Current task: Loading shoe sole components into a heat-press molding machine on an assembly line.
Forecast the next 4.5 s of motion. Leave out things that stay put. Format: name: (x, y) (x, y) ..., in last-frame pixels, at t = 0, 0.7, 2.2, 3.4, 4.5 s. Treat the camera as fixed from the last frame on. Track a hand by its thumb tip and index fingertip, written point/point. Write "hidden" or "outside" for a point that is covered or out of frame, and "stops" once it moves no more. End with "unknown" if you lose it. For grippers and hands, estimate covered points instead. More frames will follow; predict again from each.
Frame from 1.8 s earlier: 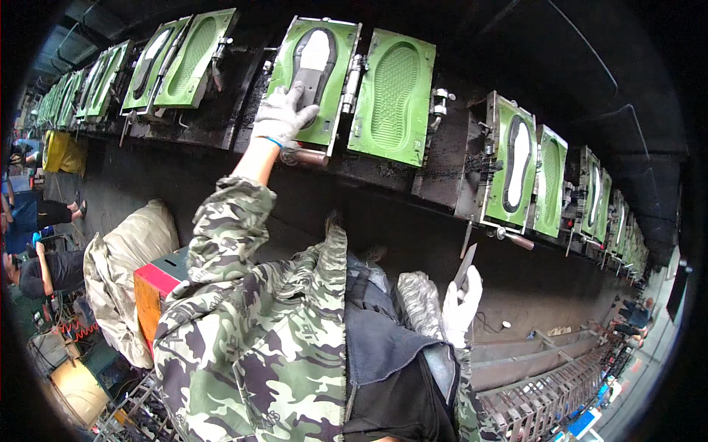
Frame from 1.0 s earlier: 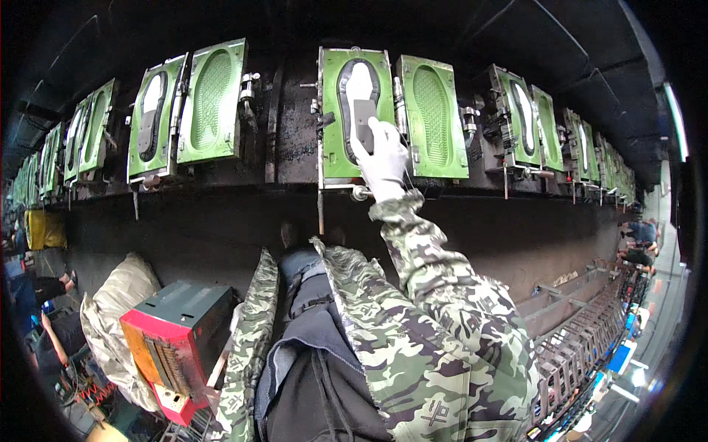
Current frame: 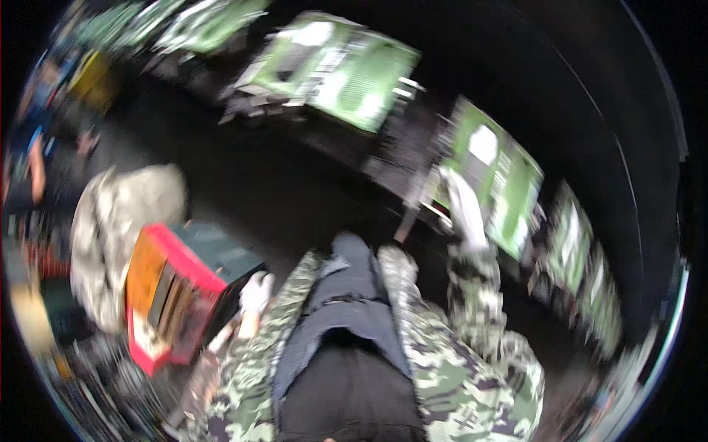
grey shank insert with holes: hidden hidden (87, 232) (197, 340) (238, 337)
grey shank insert with holes: hidden hidden hidden (181, 350) (196, 354)
left hand: (271, 277)/(265, 275) (143, 204)/(145, 209) (109, 227)/(101, 226) (194, 329)/(209, 341) (252, 317)/(248, 331)
right hand: (445, 185)/(440, 171) (221, 158)/(220, 153) (104, 221)/(104, 231) (180, 339)/(183, 355) (182, 351)/(200, 348)

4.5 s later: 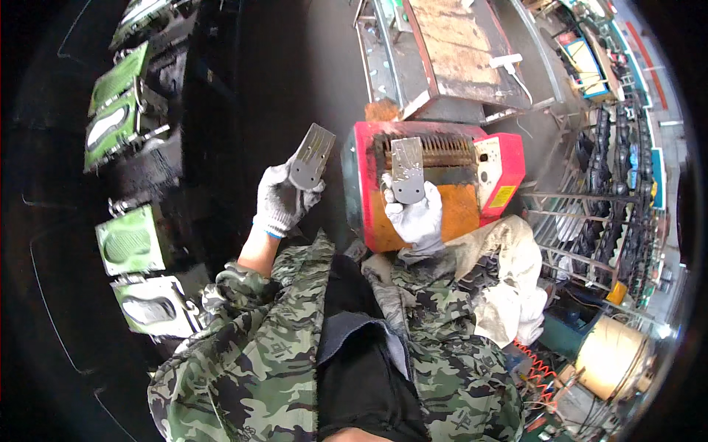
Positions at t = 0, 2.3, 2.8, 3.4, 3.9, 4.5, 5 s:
grey shank insert with holes: (312, 156) (128, 138) (128, 138) (128, 138) (128, 138) hidden hidden
grey shank insert with holes: (407, 169) outside (267, 4) (268, 1) outside hidden hidden
left hand: (285, 168)/(315, 153) (163, 166)/(162, 178) (218, 141)/(213, 156) (237, 81)/(226, 92) outside/(271, 12) (485, 32)/(475, 30) (519, 37)/(516, 32)
right hand: (431, 183)/(403, 171) (290, 9)/outside (273, 18)/(274, 5) (284, 12)/(283, 10) (425, 9)/(416, 12) (488, 46)/(494, 52) (511, 48)/(508, 56)

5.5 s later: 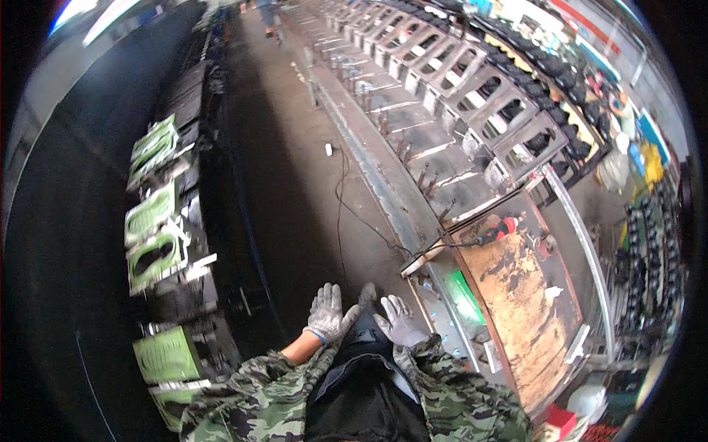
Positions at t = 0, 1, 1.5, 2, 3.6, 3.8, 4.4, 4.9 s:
left hand: (357, 310)/(333, 287) (398, 280)/(419, 266) (401, 411)/(416, 405) outside outside outside outside outside
right hand: (377, 317)/(386, 299) (369, 334)/(379, 351) (379, 413)/(380, 426) outside outside outside outside outside

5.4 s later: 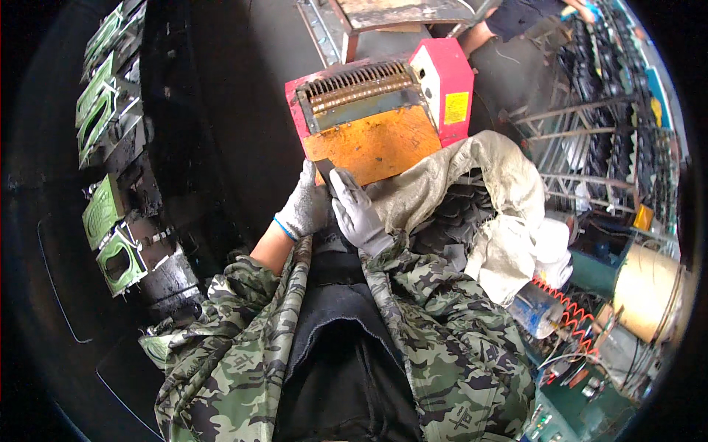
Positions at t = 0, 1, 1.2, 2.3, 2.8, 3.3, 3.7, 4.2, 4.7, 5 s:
grey shank insert with holes: (327, 176) (415, 163) (460, 216) (450, 288) hidden hidden hidden (363, 75) (365, 84) (378, 61)
grey shank insert with holes: hidden hidden hidden (448, 217) (401, 241) (324, 275) (319, 297) (321, 285) (312, 256) (308, 231)
left hand: (306, 162)/(348, 173) (350, 246)/(358, 223) (344, 237)/(347, 226) (453, 213)/(447, 204) (383, 254)/(377, 237) (309, 286)/(317, 272) (304, 305)/(313, 289) (307, 300)/(315, 280) (297, 266)/(305, 249) (290, 240)/(301, 225)
right hand: (335, 202)/(336, 173) (439, 178)/(425, 161) (468, 226)/(462, 210) (434, 298)/(444, 289) (420, 247)/(430, 230) (373, 98)/(377, 80) (360, 90)/(360, 72) (361, 91)/(360, 75) (365, 99)/(363, 83) (399, 70)/(381, 62)

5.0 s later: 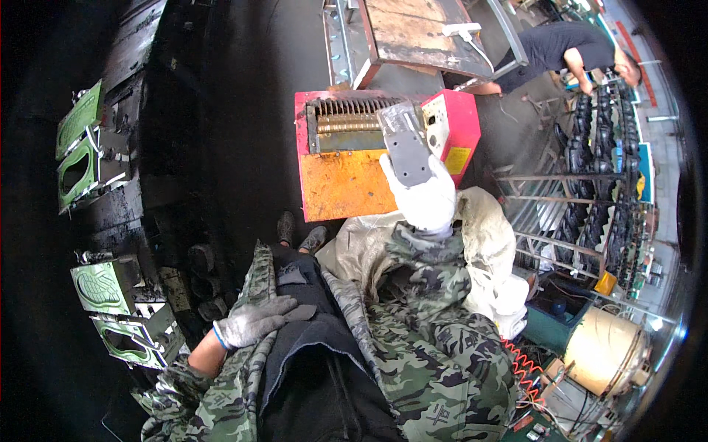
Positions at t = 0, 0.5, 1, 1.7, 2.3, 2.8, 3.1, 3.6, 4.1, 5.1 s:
grey shank insert with holes: (404, 144) (419, 124) (422, 102) (456, 108) (472, 174) (472, 194) (468, 170) (452, 89) (462, 82) (462, 82)
grey shank insert with holes: (299, 314) (289, 287) (269, 201) (319, 137) hidden hidden hidden hidden hidden hidden
left hand: (281, 325)/(291, 303) (270, 294)/(284, 275) (248, 202)/(267, 207) (295, 120)/(330, 140) (384, 226)/(386, 214) (436, 211)/(430, 212) (437, 189)/(432, 194) (445, 97)/(438, 106) (436, 101)/(422, 113) (345, 181)/(336, 191)
right hand: (426, 163)/(407, 145) (463, 160)/(436, 119) (459, 141)/(430, 98) (479, 151)/(465, 112) (478, 220)/(476, 197) (468, 219)/(467, 196) (463, 200)/(459, 177) (469, 255)/(469, 232) (458, 289)/(458, 268) (418, 238)/(418, 237)

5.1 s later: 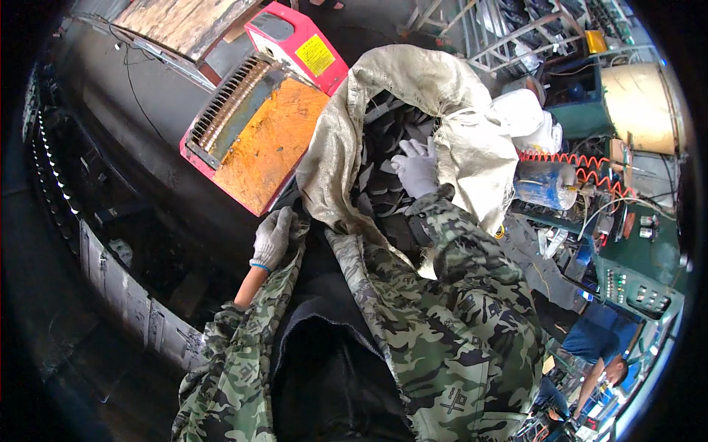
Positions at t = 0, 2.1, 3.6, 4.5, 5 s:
grey shank insert with holes: hidden (250, 156) (231, 144) (236, 144) (218, 166)
left hand: (288, 209)/(295, 216) (193, 168)/(240, 132) (189, 151)/(217, 113) (194, 150)/(219, 115) (194, 204)/(193, 147)
right hand: (395, 164)/(395, 162) (466, 166)/(327, 29) (425, 142)/outside (361, 275)/(446, 15) (494, 122)/(376, 13)

